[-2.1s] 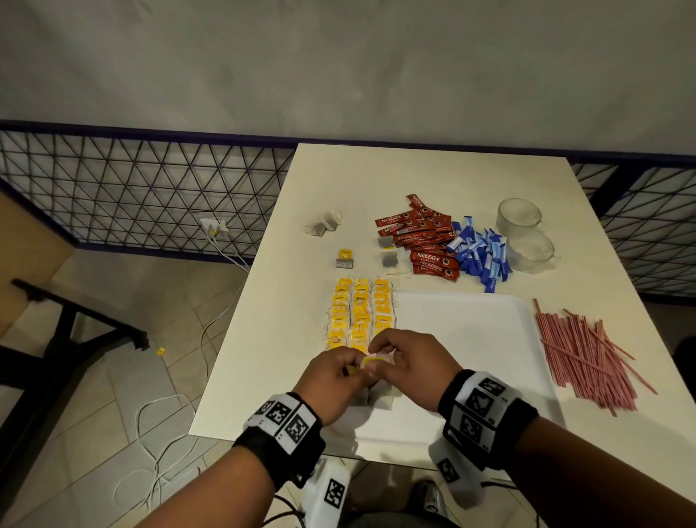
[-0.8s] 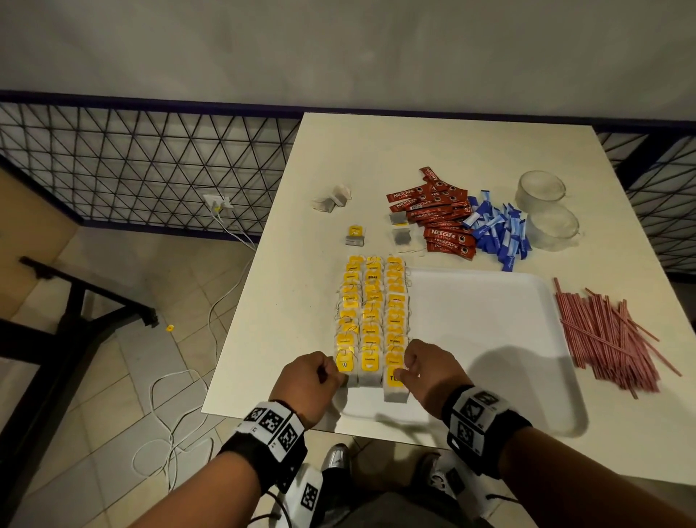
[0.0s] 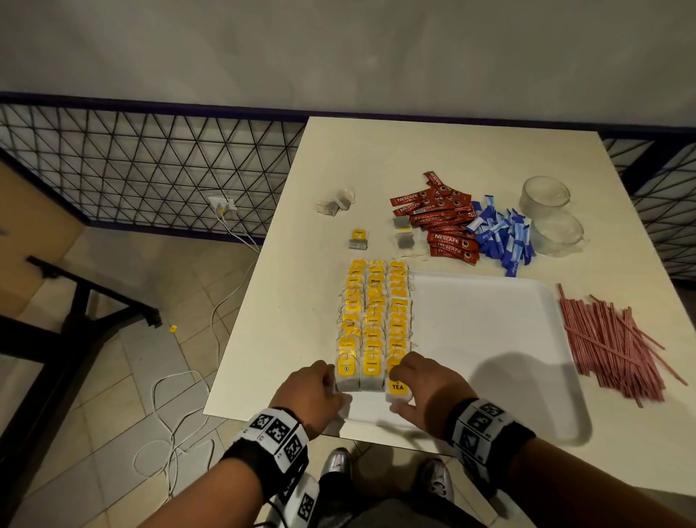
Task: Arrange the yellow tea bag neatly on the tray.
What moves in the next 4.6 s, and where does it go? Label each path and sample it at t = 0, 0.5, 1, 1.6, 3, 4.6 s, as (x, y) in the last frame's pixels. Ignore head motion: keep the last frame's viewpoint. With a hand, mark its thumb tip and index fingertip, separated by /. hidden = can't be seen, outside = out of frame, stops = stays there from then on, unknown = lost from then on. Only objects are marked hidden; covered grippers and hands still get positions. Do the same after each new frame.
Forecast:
yellow-tagged tea bag: hidden hidden hidden hidden (348, 354) (373, 377)
left hand: (348, 393)/(329, 389) (348, 390)/(331, 386) (345, 387)/(331, 382) (346, 380)/(332, 379) (362, 366)/(366, 351) (366, 396)/(374, 392)
right hand: (389, 399)/(386, 373) (393, 394)/(399, 369) (393, 394)/(403, 383) (389, 381)/(410, 382) (365, 341)/(353, 342) (394, 394)/(389, 378)

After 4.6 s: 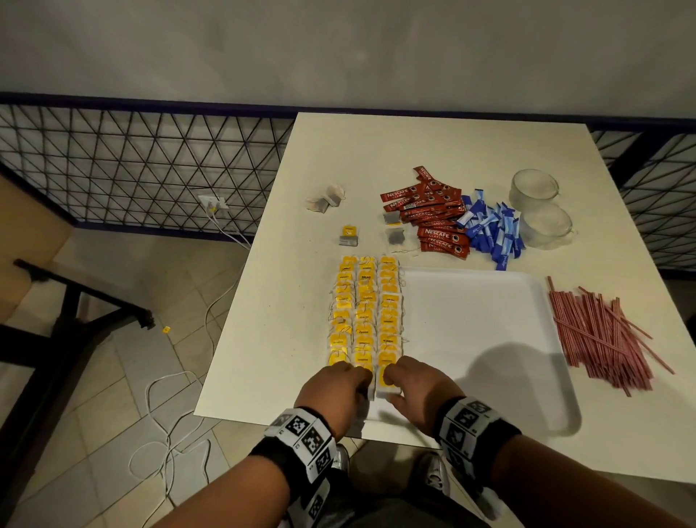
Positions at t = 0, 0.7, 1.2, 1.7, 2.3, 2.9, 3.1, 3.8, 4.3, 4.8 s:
yellow-tagged tea bag: (396, 235) (396, 235) (396, 235) (396, 235) (396, 235) hidden hidden hidden (406, 298) (345, 272)
left hand: (358, 392)/(366, 388) (375, 342)/(365, 336) unknown
right hand: (385, 390)/(380, 374) (432, 385)/(436, 382) unknown

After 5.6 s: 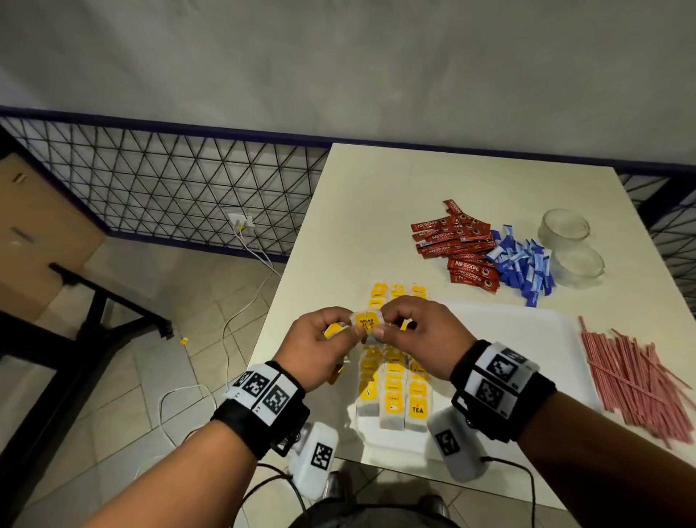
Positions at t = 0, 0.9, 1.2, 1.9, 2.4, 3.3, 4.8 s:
yellow-tagged tea bag: (367, 324) (368, 404) (370, 405) hidden hidden hidden (375, 406)
yellow-tagged tea bag: hidden hidden hidden hidden (386, 372) (415, 370) (419, 414)
left hand: (360, 326)/(359, 334) (364, 406)/(355, 408) (368, 403)/(361, 400) (388, 420)/(385, 413) (381, 346)/(392, 359) (407, 380)/(406, 375) (410, 447)/(406, 442)
right hand: (374, 328)/(381, 333) (423, 420)/(424, 420) (414, 422)/(419, 419) (409, 419)/(410, 412) (396, 365)/(393, 372) (414, 367)/(413, 358) (421, 412)/(432, 413)

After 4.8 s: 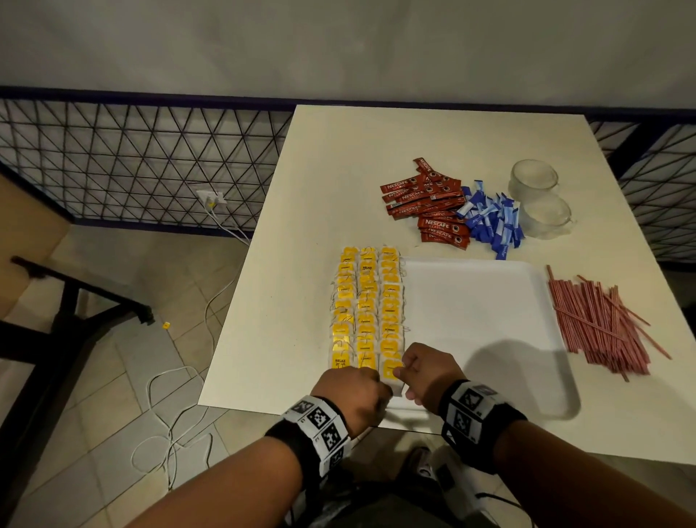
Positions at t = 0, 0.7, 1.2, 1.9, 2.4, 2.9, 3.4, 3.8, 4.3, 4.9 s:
yellow-tagged tea bag: hidden (338, 344) (348, 333) (368, 317) (364, 316) (365, 331) (366, 384) (369, 377) (370, 374) hidden
left hand: (383, 403)/(380, 399) (323, 302)/(350, 334) (324, 293)/(348, 331) (356, 308)/(362, 303) (360, 311)/(358, 301) (363, 339)/(353, 355) (360, 386)/(350, 390) (364, 375)/(352, 385) (369, 387)/(365, 385) (369, 344)/(357, 372)
right hand: (394, 369)/(404, 369) (350, 345)/(352, 342) (352, 326)/(354, 320) (376, 294)/(360, 315) (363, 320)/(358, 318) (365, 340)/(377, 335) (395, 385)/(394, 381) (386, 382)/(387, 376) (387, 384)/(387, 374) (382, 374)/(384, 366)

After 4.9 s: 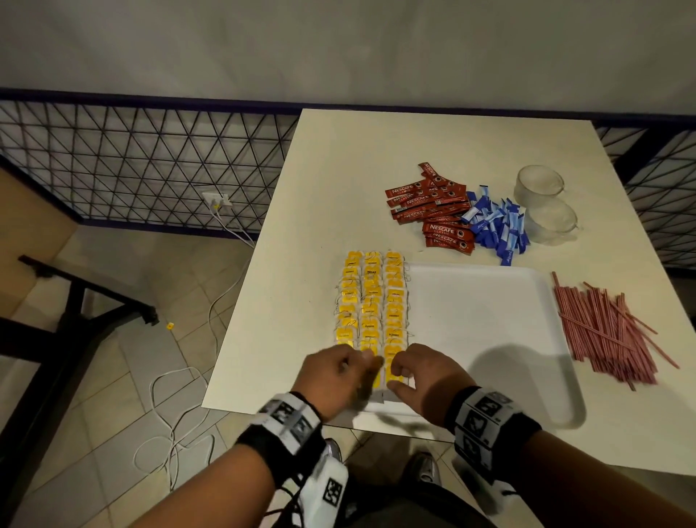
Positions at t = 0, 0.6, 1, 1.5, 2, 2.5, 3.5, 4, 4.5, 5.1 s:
yellow-tagged tea bag: hidden (346, 345) (346, 346) (347, 365) (383, 371) (395, 376) (393, 380) hidden hidden hidden
left hand: (373, 349)/(360, 378) (312, 302)/(350, 329) (353, 353)/(350, 335) (350, 375)/(339, 383) (350, 380)/(349, 379) (341, 383)/(331, 393) (350, 392)/(354, 385) (369, 394)/(369, 383) (375, 397)/(372, 391) (325, 307)/(356, 338)
right hand: (385, 379)/(387, 371) (345, 354)/(352, 338) (355, 346)/(347, 344) (350, 358)/(348, 359) (378, 369)/(390, 373) (392, 387)/(394, 384) (388, 397)/(385, 384) (392, 393)/(386, 384) (393, 392)/(387, 382) (387, 359)/(387, 362)

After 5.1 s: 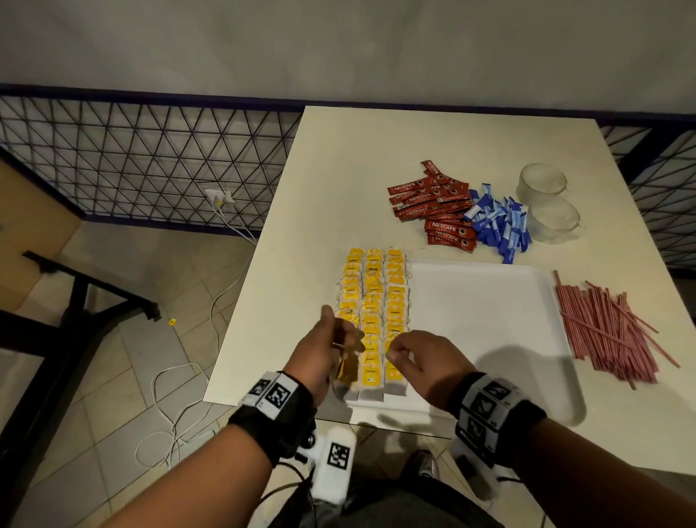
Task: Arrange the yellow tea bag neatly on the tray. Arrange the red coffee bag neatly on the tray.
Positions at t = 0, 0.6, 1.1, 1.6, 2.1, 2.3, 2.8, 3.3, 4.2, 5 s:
yellow-tagged tea bag: (345, 365) (369, 350) (378, 335) (384, 342) (379, 336) (381, 336) (398, 353) (396, 385) (397, 387) (395, 381)
left hand: (327, 303)/(357, 334) (327, 286)/(376, 310) (392, 335)/(373, 323) (390, 352)/(382, 348) (383, 342)/(361, 358) (386, 342)/(361, 361) (347, 338)/(344, 343) (332, 359)/(320, 363) (331, 376)/(329, 375) (323, 314)/(321, 312)
right hand: (388, 354)/(388, 358) (371, 372)/(364, 334) (399, 334)/(386, 323) (390, 327)/(388, 321) (384, 324)/(385, 330) (383, 327)/(384, 332) (396, 338)/(395, 341) (393, 377)/(392, 376) (387, 389)/(381, 370) (425, 381)/(431, 373)

